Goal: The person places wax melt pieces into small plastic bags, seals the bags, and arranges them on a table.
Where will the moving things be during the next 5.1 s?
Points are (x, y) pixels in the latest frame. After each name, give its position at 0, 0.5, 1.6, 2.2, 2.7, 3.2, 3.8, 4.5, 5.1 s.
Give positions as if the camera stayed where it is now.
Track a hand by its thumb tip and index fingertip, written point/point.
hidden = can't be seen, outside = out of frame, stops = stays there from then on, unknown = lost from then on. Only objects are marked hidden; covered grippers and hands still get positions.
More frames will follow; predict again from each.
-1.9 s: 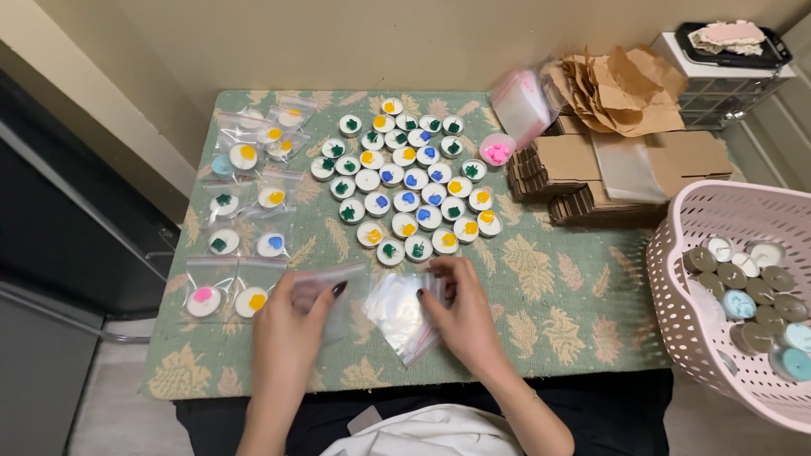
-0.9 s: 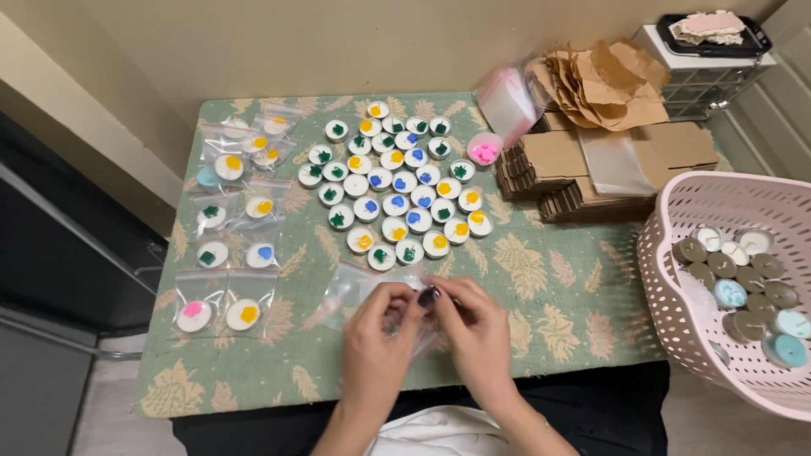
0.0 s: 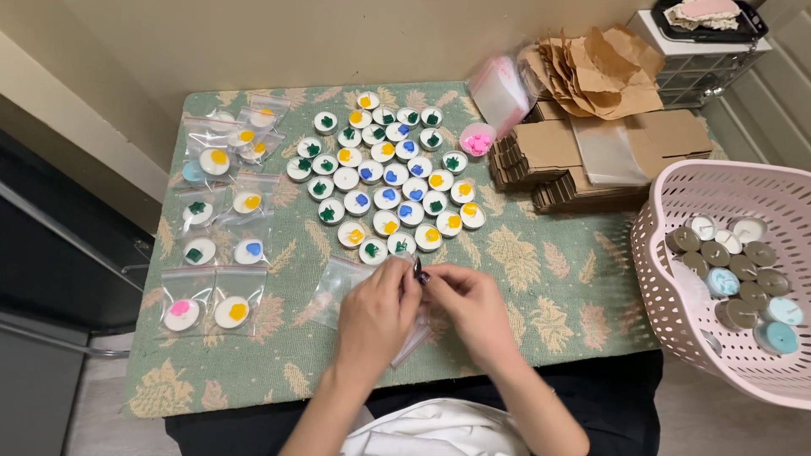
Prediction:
clear zip bag: (412, 301) (414, 293) (382, 281) (328, 277) (326, 280) (326, 280) (360, 284) (386, 298) (387, 298)
white tealight with green decoration: (373, 251) (373, 251) (373, 251) (373, 251) (373, 251) (372, 250) (385, 269) (400, 293) (402, 292)
left hand: (412, 275)/(405, 271) (415, 274)/(404, 272) (396, 298)/(376, 241) (347, 290)/(319, 246) (346, 292)/(313, 247) (346, 295)/(313, 248) (374, 303)/(359, 251) (399, 323)/(384, 274) (407, 322)/(388, 274)
right hand: (429, 280)/(417, 275) (427, 258)/(431, 259) (402, 270)/(383, 267) (386, 268)/(393, 236) (375, 271)/(389, 245) (374, 274)/(391, 240) (399, 293)/(387, 256) (413, 284)/(401, 272) (418, 287)/(415, 281)

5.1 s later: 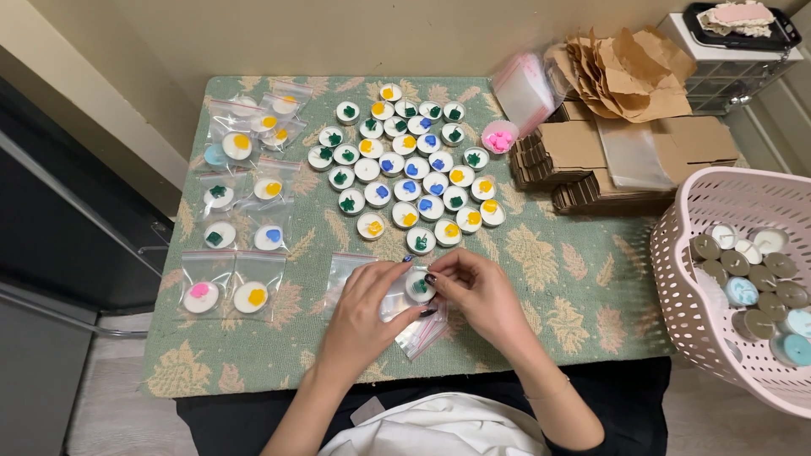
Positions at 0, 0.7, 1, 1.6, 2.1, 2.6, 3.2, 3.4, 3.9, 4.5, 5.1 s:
white tealight with green decoration: (419, 285) (407, 297) (405, 299) (403, 294) (402, 291) (398, 296) (401, 295) (403, 292) stops
left hand: (422, 315)/(406, 266) (422, 318)/(413, 267) (423, 317)/(416, 259) (423, 313)/(412, 264) (423, 312)/(410, 264) (419, 312)/(409, 264) (422, 314)/(410, 264) (421, 313)/(411, 263) (422, 308)/(407, 259) (421, 307)/(397, 247) (421, 309)/(393, 248)
right hand: (435, 280)/(432, 275) (425, 283)/(424, 286) (423, 286)/(421, 282) (426, 287)/(416, 297) (428, 285)/(421, 288) (421, 291)/(411, 299) (428, 289)/(418, 293) (431, 285)/(422, 290) (432, 281)/(427, 285) (430, 284)/(422, 291) (440, 274)/(432, 282)

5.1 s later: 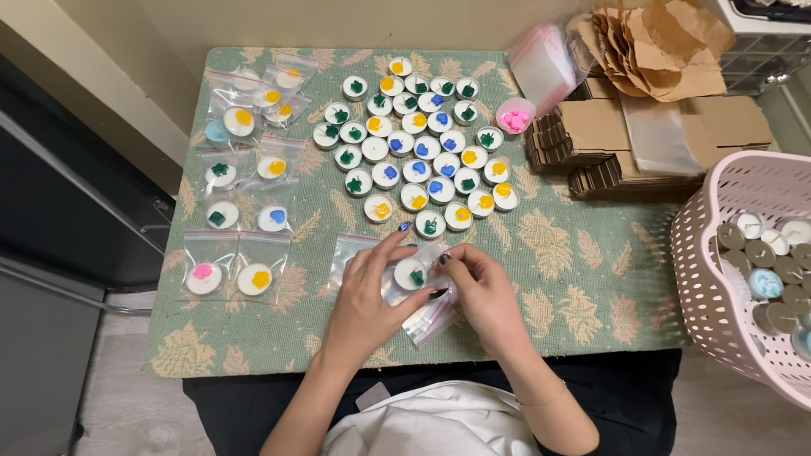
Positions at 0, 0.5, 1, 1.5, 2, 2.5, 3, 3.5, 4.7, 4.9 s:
left hand: (429, 296)/(401, 232) (426, 296)/(406, 231) (423, 295)/(405, 231) (428, 295)/(401, 230) (423, 296)/(401, 230) (423, 296)/(399, 230) (434, 298)/(401, 232) (433, 296)/(398, 230) (421, 240)/(424, 236) (425, 247)/(430, 241)
right hand: (449, 261)/(440, 268) (441, 273)/(427, 283) (428, 272)/(414, 281) (433, 262)/(427, 270) (426, 279)/(418, 277) (434, 274)/(415, 281) (438, 267)/(417, 282) (442, 268)/(426, 276) (448, 250)/(442, 249) (442, 253)/(444, 255)

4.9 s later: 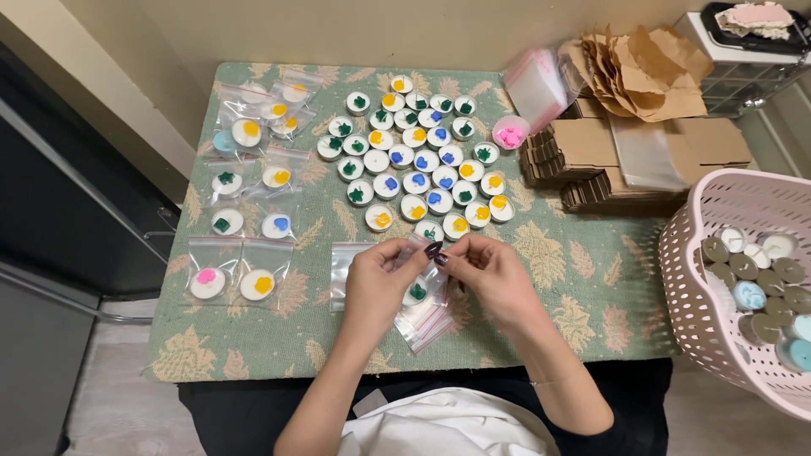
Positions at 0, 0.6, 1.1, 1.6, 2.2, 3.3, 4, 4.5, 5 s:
clear zip bag: (419, 276) (389, 252) (246, 139) (251, 149) stops
white tealight with green decoration: (416, 291) (387, 268) (246, 154) (251, 161) stops
clear zip bag: hidden hidden (407, 284) (410, 287) (418, 289) (422, 296) (434, 290) (437, 291) (436, 281)
left hand: (427, 255)/(431, 250) (373, 223)/(390, 229) (223, 120)/(199, 109) (368, 240)/(360, 218) (432, 269)/(395, 239) (415, 264)/(395, 223) (430, 263)/(426, 227) (437, 280)/(435, 252) (431, 260)/(424, 260)
right hand: (443, 261)/(445, 263) (412, 234)/(405, 240) (430, 254)/(415, 248) (431, 292)/(450, 259) (439, 279)/(438, 264) (433, 285)/(424, 262) (450, 275)/(440, 263) (446, 277)/(442, 271) (444, 266)/(440, 256)

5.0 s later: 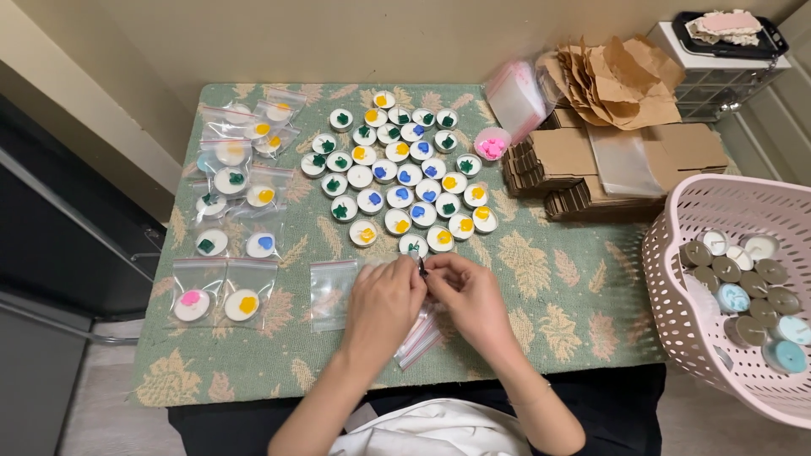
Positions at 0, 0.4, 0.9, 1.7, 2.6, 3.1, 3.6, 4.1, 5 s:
clear zip bag: (422, 294) (423, 301) (414, 291) (411, 295) (408, 289) (411, 288) (405, 292) (395, 284) (369, 283)
left hand: (416, 273)/(409, 273) (430, 287)/(419, 289) (432, 298)/(407, 239) (426, 318)/(410, 259) (424, 303)/(399, 255) (422, 296)/(411, 259) (423, 312)/(402, 256) (404, 290)/(388, 254) (392, 299)/(362, 262)
right hand: (429, 278)/(425, 268) (436, 282)/(429, 278) (439, 278)/(432, 272) (428, 287)/(423, 278) (427, 281)/(423, 276) (432, 279)/(423, 275) (421, 288)/(412, 284) (432, 277)/(423, 261) (415, 267)/(417, 239)

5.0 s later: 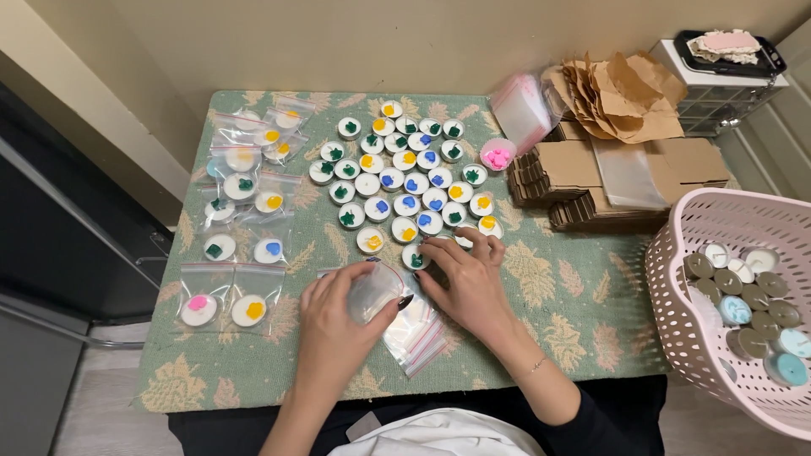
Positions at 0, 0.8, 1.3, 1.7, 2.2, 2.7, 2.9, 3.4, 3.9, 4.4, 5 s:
clear zip bag: (375, 291) (373, 289) (388, 300) (399, 307) (406, 294) (414, 280) (412, 275) (404, 295) (372, 288) (238, 214) (245, 214)
white tealight with green decoration: (416, 257) (419, 271) (410, 293) (405, 302) (397, 300) (410, 294) (409, 289) (404, 307) (376, 301) (237, 226) (244, 224)
left hand: (398, 308)/(369, 270) (389, 302)/(376, 265) (409, 319)/(399, 274) (417, 324)/(411, 276) (423, 307)/(410, 257) (393, 276)/(399, 261) (389, 272)/(394, 260) (390, 271)/(393, 263) (354, 268)/(364, 268) (218, 200)/(186, 181) (403, 308)/(392, 265)
right hand: (420, 276)/(423, 249) (430, 292)/(421, 264) (425, 310)/(411, 285) (431, 310)/(416, 291) (421, 297)/(414, 284) (432, 264)/(438, 233) (431, 260)/(422, 251) (412, 268)/(407, 268) (388, 275)/(384, 282) (465, 257)/(465, 242) (439, 269)/(451, 236)

